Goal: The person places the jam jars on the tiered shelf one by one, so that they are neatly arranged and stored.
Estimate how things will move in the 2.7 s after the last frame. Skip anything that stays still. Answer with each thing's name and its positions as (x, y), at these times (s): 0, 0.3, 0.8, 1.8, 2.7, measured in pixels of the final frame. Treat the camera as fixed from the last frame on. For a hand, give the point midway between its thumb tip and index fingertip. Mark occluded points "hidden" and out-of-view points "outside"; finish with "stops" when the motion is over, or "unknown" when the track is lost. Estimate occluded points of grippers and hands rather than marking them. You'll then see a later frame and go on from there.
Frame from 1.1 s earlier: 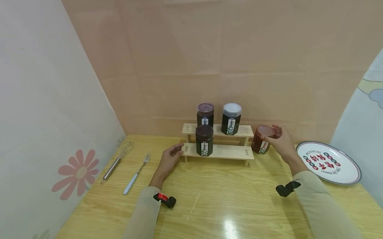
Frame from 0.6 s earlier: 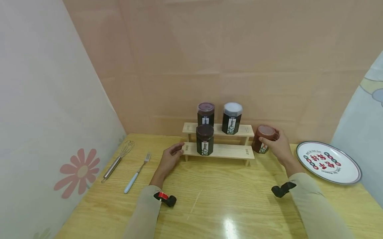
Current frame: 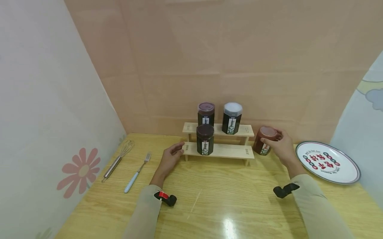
red jam jar: (264, 141) (267, 141) (269, 139) (251, 142) (234, 144)
right hand: (273, 133) (276, 132) (278, 132) (259, 135) (239, 136)

